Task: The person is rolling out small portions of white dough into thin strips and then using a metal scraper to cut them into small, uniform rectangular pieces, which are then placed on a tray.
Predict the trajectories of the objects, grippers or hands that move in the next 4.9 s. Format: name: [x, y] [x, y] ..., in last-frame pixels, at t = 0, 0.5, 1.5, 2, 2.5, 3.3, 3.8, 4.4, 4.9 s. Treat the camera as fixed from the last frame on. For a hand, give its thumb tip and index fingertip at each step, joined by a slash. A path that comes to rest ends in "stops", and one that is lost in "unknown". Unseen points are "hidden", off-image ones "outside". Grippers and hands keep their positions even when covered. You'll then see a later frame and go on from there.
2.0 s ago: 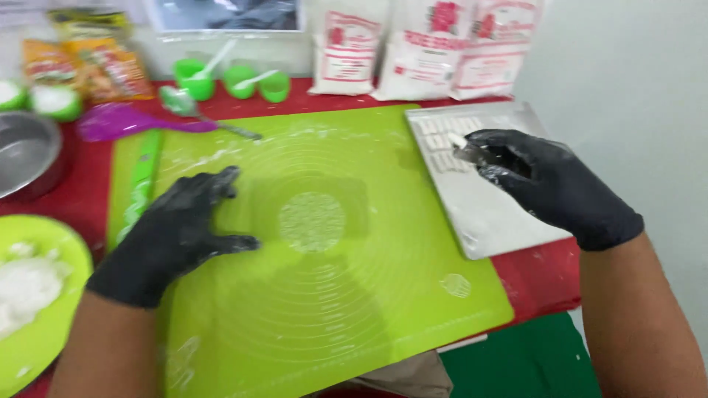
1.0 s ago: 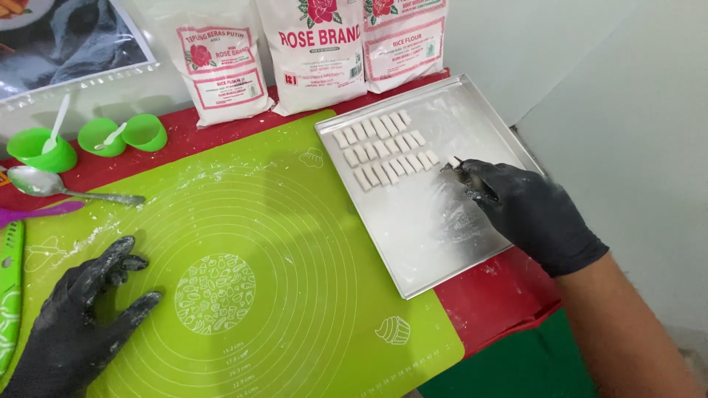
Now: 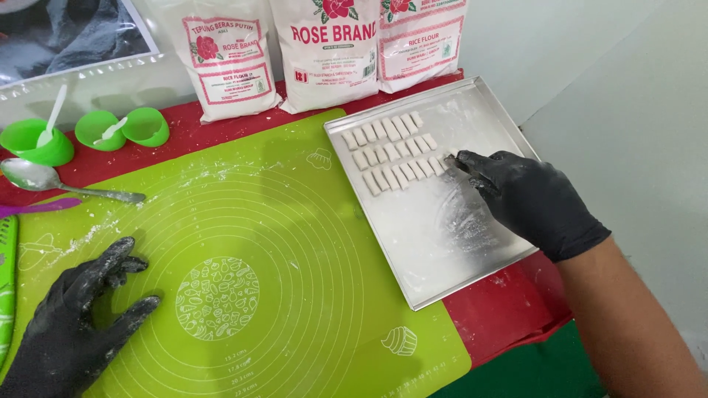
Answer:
metal scraper with wooden handle: [456, 166] [455, 167] [456, 172] [457, 177] [470, 183] [214, 326] [42, 342] [150, 246] [102, 306]
left hand: [150, 304]/[132, 250] [151, 305]/[139, 264] [152, 306]/[140, 263] [153, 308]/[141, 265] [153, 308]/[142, 265] [123, 316]/[112, 273] [74, 281]/[75, 293] outside outside
right hand: [478, 183]/[457, 157] [478, 185]/[458, 158] [482, 192]/[459, 161] [484, 196]/[461, 167] [490, 193]/[476, 174] [277, 307]/[235, 292] [111, 305]/[65, 295] [188, 231]/[158, 220] outside

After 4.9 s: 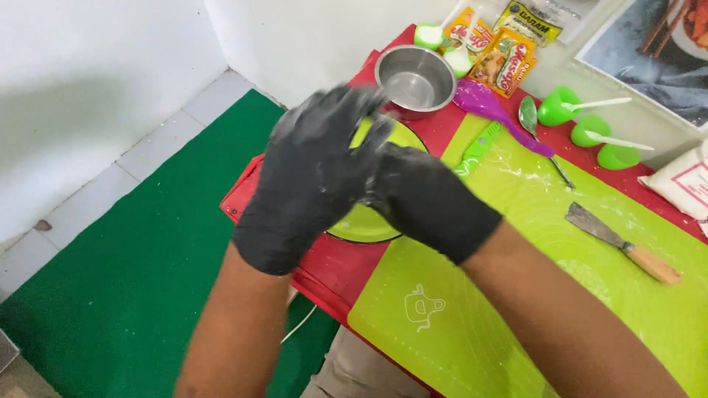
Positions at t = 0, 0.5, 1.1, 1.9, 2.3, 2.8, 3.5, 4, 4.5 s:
small white dough ball: hidden hidden hidden [359, 161] [353, 169] [361, 164] [380, 169] [436, 189] [591, 257]
left hand: [372, 125]/[387, 103] [337, 189]/[340, 169] [343, 184]/[334, 170] [347, 188]/[337, 170] [349, 188]/[337, 170] [346, 186]/[339, 168] [357, 188]/[346, 144] [448, 206]/[443, 176] [585, 193]/[607, 177]
right hand: [370, 187]/[360, 177] [358, 184]/[358, 187] [362, 181]/[360, 192] [363, 181]/[367, 191] [361, 181]/[360, 186] [360, 192]/[356, 191] [379, 163]/[372, 156] [452, 188]/[440, 181] [584, 268]/[593, 244]

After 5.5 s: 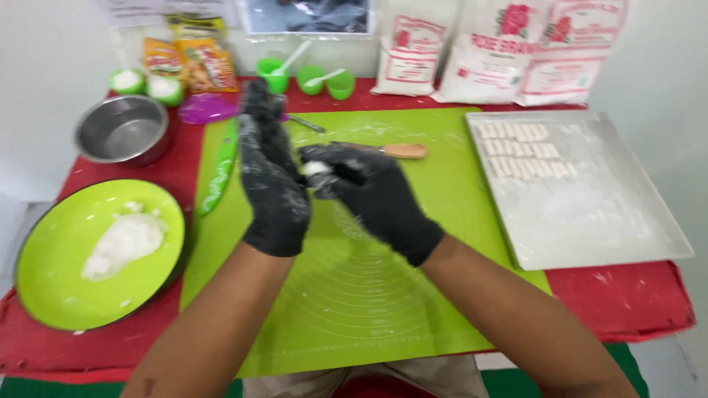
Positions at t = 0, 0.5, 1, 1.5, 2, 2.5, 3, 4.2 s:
small white dough ball: [316, 169] [307, 162] [304, 197] [301, 229] [298, 261] hidden hidden [179, 90]
left hand: [243, 119]/[251, 87] [243, 122]/[275, 94] [260, 125]/[291, 126] [262, 124]/[290, 132] [262, 127]/[290, 134] [261, 130]/[289, 132] [265, 129]/[292, 131] [247, 132]/[282, 113]
right hand: [308, 182]/[304, 154] [306, 169]/[298, 149] [338, 208]/[331, 202] [310, 246]/[303, 238] [295, 263]/[291, 262] [315, 311]/[307, 307] [338, 264]/[322, 251] [187, 100]/[167, 73]

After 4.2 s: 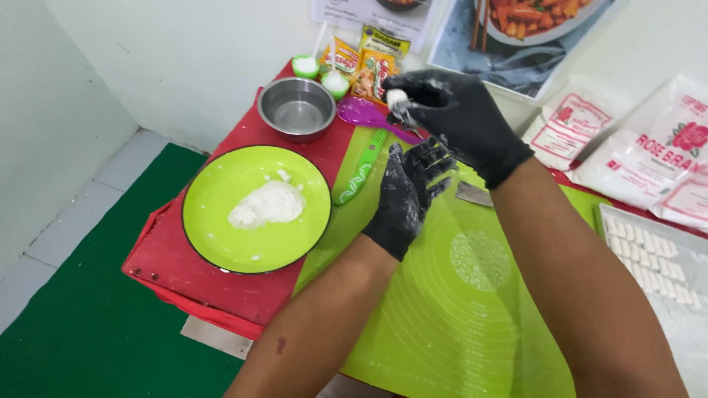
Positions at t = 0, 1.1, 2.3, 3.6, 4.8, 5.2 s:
small white dough ball: [396, 99] [398, 146] [309, 112] hidden hidden hidden
left hand: [396, 146]/[433, 141] [368, 138]/[399, 127] [371, 152]/[390, 134] [413, 137]/[463, 130] [454, 168]/[482, 149] [428, 158]/[472, 142]
right hand: [399, 110]/[394, 82] [392, 156]/[386, 135] [312, 108]/[299, 107] [420, 209]/[423, 171] [468, 182]/[490, 130] [425, 247]/[436, 190]

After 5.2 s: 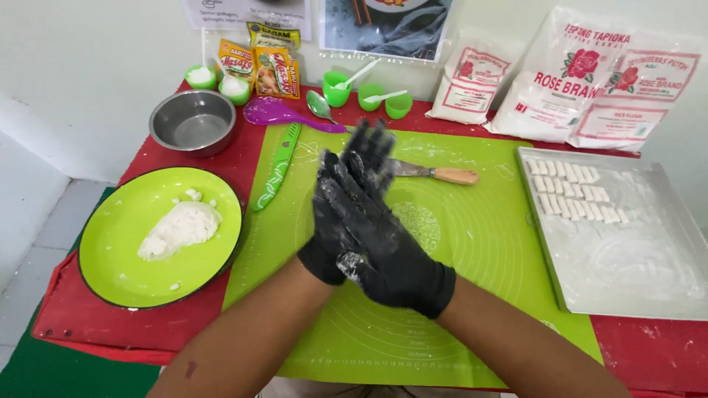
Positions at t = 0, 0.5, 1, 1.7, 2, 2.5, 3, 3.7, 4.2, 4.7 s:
small white dough ball: hidden hidden [347, 215] hidden hidden hidden [348, 203] [340, 195] [335, 188] hidden
left hand: [325, 150]/[367, 123] [330, 155]/[372, 141] [276, 142]/[302, 110] [369, 165]/[394, 149] [327, 151]/[357, 132] [320, 143]/[346, 119] [312, 148]/[337, 121] [352, 147]/[382, 134] [304, 155]/[316, 106] [379, 166]/[401, 153]
right hand: [333, 242]/[328, 182] [332, 237]/[327, 187] [344, 227]/[330, 194] [384, 193]/[377, 171] [359, 204]/[349, 170] [343, 220]/[337, 190] [343, 213]/[340, 195] [371, 154]/[360, 112] [328, 204]/[325, 177] [398, 151]/[399, 103]

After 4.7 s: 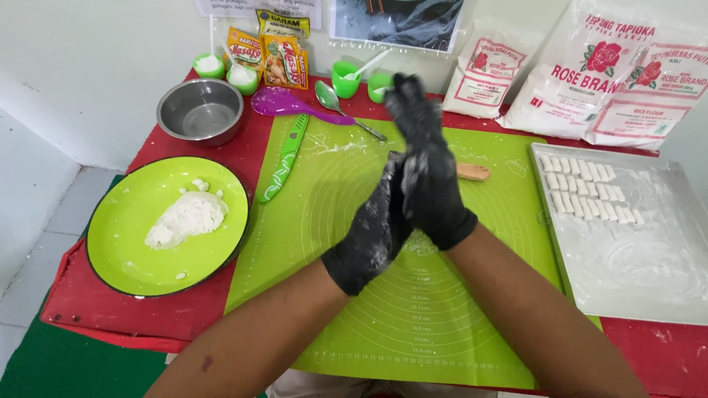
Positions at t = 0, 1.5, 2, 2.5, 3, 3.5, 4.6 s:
small white dough ball: hidden hidden hidden [356, 165] [393, 130] [382, 123] [396, 133]
left hand: [389, 158]/[412, 145] [319, 127]/[361, 103] [347, 135]/[379, 118] [300, 117]/[331, 88] [369, 122]/[395, 118] [385, 120]/[380, 107] [408, 120]/[397, 114]
right hand: [410, 142]/[412, 92] [344, 181]/[339, 158] [384, 153]/[378, 106] [347, 179]/[345, 148] [368, 140]/[387, 110] [375, 133]/[378, 104] [387, 143]/[387, 116]

